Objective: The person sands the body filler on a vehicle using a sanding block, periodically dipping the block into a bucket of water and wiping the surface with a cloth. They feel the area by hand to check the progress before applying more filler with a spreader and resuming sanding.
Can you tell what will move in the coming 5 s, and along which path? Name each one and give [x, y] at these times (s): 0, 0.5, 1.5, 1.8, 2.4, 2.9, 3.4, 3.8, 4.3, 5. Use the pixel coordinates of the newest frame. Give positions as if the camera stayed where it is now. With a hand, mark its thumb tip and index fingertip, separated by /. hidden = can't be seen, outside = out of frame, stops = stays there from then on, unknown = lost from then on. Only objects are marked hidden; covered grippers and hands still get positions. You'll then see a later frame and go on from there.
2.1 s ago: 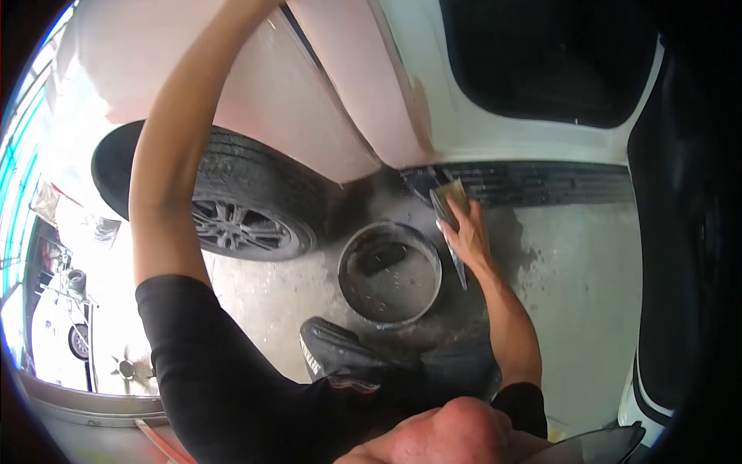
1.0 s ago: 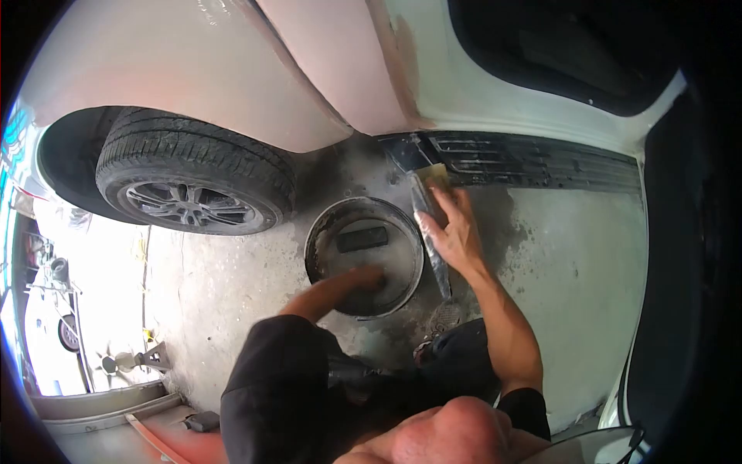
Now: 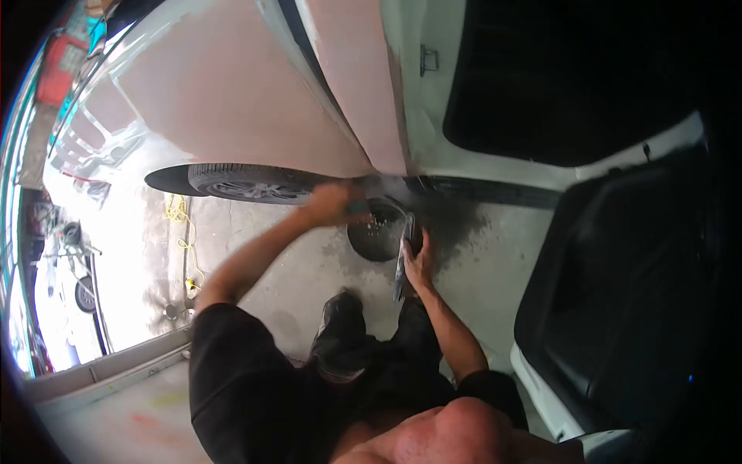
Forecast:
sanding block with sandpaper: [409, 246] [353, 105] [349, 6] [360, 29] [347, 47] outside outside outside [343, 57] outside
blue cloth: [358, 210] outside outside [245, 0] outside outside outside outside outside outside
left hand: [365, 221]/[363, 202] [249, 20]/outside outside outside outside outside outside outside outside outside
right hand: [403, 240]/[421, 226] [330, 134]/[338, 105] [322, 50]/[316, 8] [331, 61]/[330, 23] [328, 52]/[327, 11] [315, 21]/outside outside [303, 4]/outside [328, 67]/[322, 26] [333, 3]/outside

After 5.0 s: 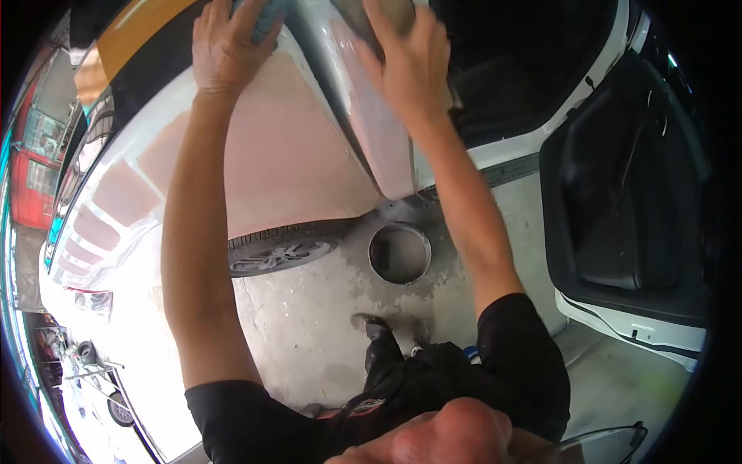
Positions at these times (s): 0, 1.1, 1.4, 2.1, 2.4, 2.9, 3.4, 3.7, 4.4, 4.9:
sanding block with sandpaper: [388, 23] [383, 137] [374, 116] [381, 41] [390, 98] [386, 48] [374, 25] [376, 43] [383, 46] [392, 26]
blue cloth: [267, 19] [258, 41] [258, 39] [257, 36] [268, 18] stops
left hand: [281, 12]/outside [268, 19]/outside [270, 19]/outside [269, 17]/outside [278, 14]/outside [280, 14]/outside [280, 12]/outside [275, 18]/outside [266, 24]/outside [269, 24]/outside
right hand: [364, 56]/[364, 10] [369, 146]/[372, 126] [356, 131]/[360, 103] [347, 56]/[351, 9] [373, 120]/[379, 90] [364, 78]/[369, 39] [348, 52]/[351, 6] [354, 70]/[357, 27] [361, 64]/[368, 21] [363, 44]/outside

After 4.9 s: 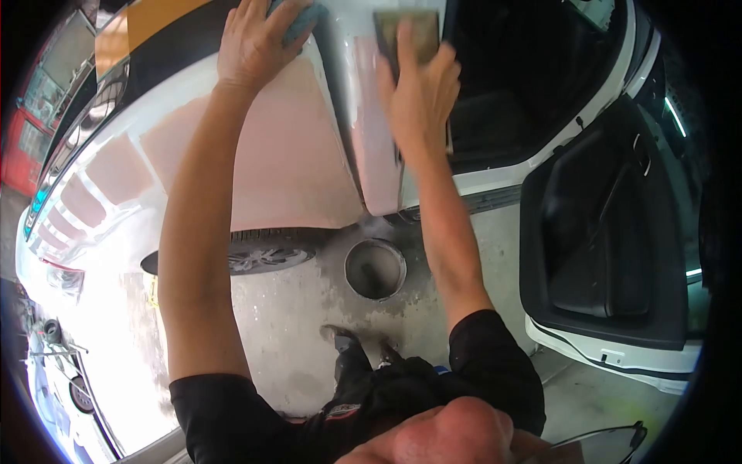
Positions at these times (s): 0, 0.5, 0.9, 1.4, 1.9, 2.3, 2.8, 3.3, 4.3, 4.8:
sanding block with sandpaper: [410, 52] [402, 96] [390, 140] [385, 163] [385, 119] [389, 120] [387, 68] [398, 47] [392, 90] [393, 122]
blue cloth: [300, 21] [301, 18] [302, 21] [295, 30] [289, 40] [295, 32] [299, 22] stops
left hand: [298, 28]/outside [308, 19]/outside [294, 26]/outside [297, 26]/[301, 1] [297, 25]/outside [292, 30]/[300, 2] [304, 20]/outside [310, 21]/outside [300, 21]/[304, 1] [309, 19]/[311, 0]
right hand: [380, 64]/[399, 24] [379, 96]/[393, 59] [374, 146]/[383, 122] [372, 166]/[375, 153] [365, 135]/[373, 107] [369, 132]/[378, 103] [366, 96]/[374, 58] [368, 72]/[380, 34] [372, 111]/[386, 82] [371, 134]/[389, 109]

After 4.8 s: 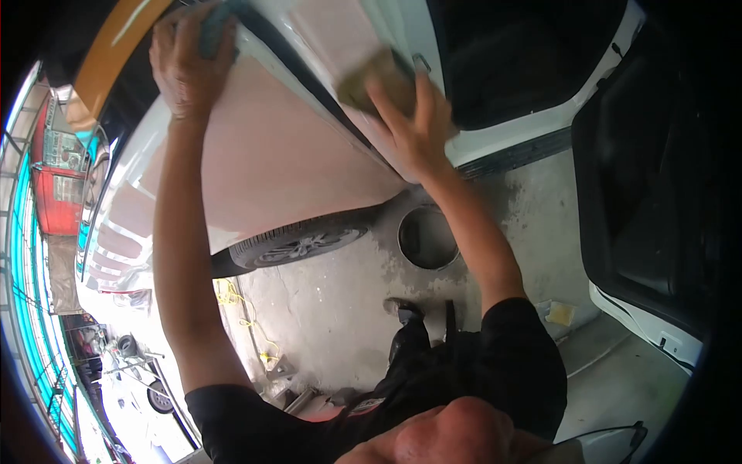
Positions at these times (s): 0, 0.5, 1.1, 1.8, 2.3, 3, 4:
sanding block with sandpaper: [380, 90] [380, 87] [348, 1] [368, 3] [352, 26] [392, 123] [378, 69]
right hand: [363, 110]/[365, 78] [362, 97]/[358, 63] [328, 41]/outside [337, 30]/outside [333, 49]/[327, 1] [380, 129]/[379, 108] [372, 106]/[363, 75]

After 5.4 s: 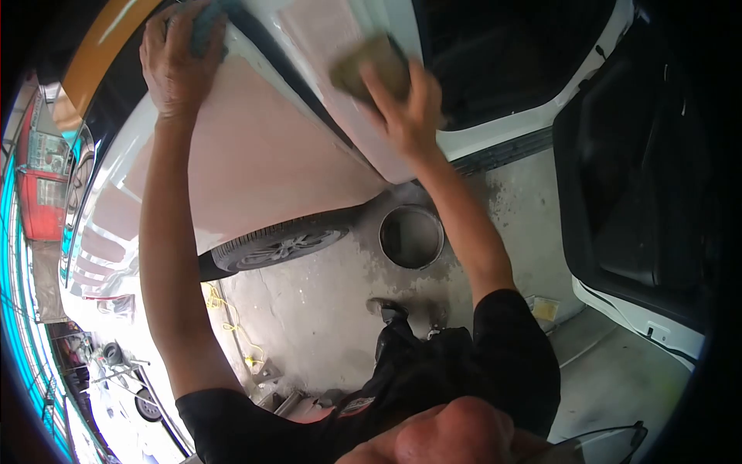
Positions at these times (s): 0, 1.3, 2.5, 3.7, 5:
sanding block with sandpaper: [376, 75] [355, 94] [508, 232] [564, 293] [559, 268]
blue cloth: [209, 27] [210, 26] [220, 24] [392, 206] hidden
left hand: [220, 14]/outside [213, 23]/[203, 2] [242, 15]/outside [425, 198]/[417, 185] [407, 82]/[342, 67]
right hand: [355, 95]/[354, 64] [340, 106]/[331, 74] [489, 233]/[502, 209] [560, 285]/[573, 267] [554, 273]/[561, 255]

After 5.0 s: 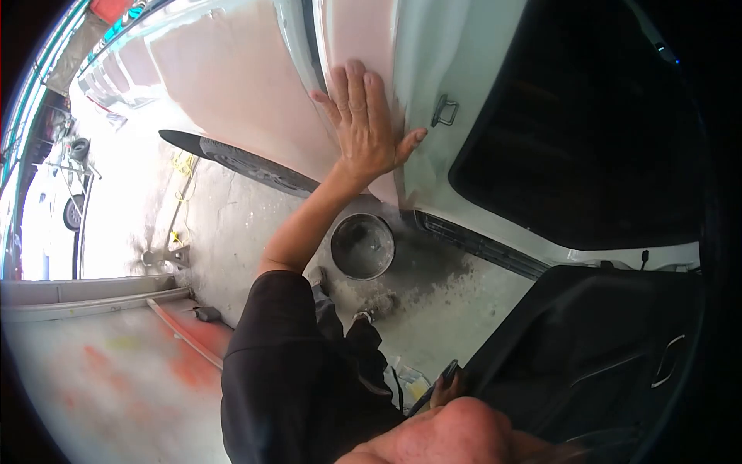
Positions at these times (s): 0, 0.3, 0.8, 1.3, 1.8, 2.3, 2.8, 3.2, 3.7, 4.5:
sanding block with sandpaper: [445, 378] [442, 383] [444, 378] [440, 386] [440, 343] [398, 320] [374, 305] [370, 110] [370, 106] [376, 137]
left hand: [425, 129]/[365, 71] [422, 163]/[374, 125] [440, 89]/[372, 13] [430, 136]/[382, 84] [415, 156]/[383, 98] [424, 112]/[392, 24] [387, 177]/[393, 132] outside outside outside
right hand: [438, 378]/[457, 371] [434, 384]/[453, 375] [439, 377]/[457, 370] [434, 384]/[452, 377] [433, 339]/[459, 330] [388, 317]/[414, 311] [366, 300]/[391, 294] [343, 133]/[360, 117] [346, 115]/[357, 95] [357, 134]/[371, 119]

